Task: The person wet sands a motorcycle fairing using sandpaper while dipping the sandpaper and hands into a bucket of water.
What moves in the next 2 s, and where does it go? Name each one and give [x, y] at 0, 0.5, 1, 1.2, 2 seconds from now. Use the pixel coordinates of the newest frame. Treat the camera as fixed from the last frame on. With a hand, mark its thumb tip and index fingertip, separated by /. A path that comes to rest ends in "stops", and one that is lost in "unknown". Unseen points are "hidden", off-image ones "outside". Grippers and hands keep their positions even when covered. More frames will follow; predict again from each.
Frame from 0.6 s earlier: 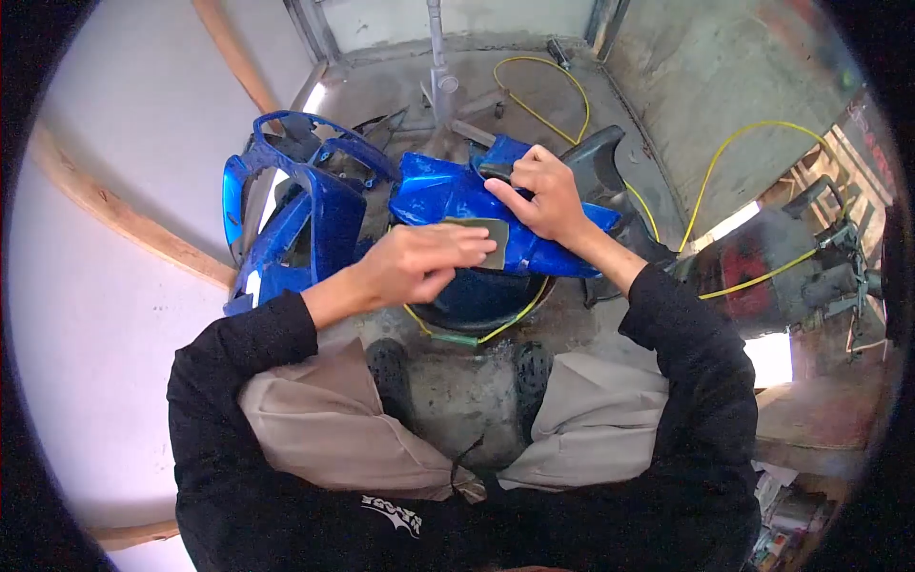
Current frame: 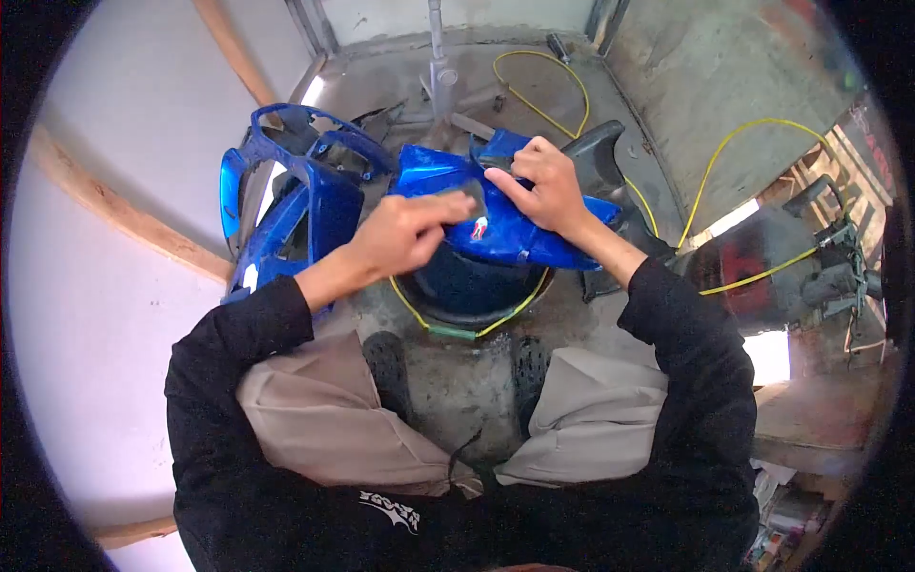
small olive-green sandpaper piece: [466, 202] [470, 211] [477, 225] [472, 220] [470, 209]
left hand: [431, 225]/[466, 212] [433, 230]/[467, 219] [437, 234]/[473, 226] [435, 241]/[470, 235] [437, 230]/[472, 219]

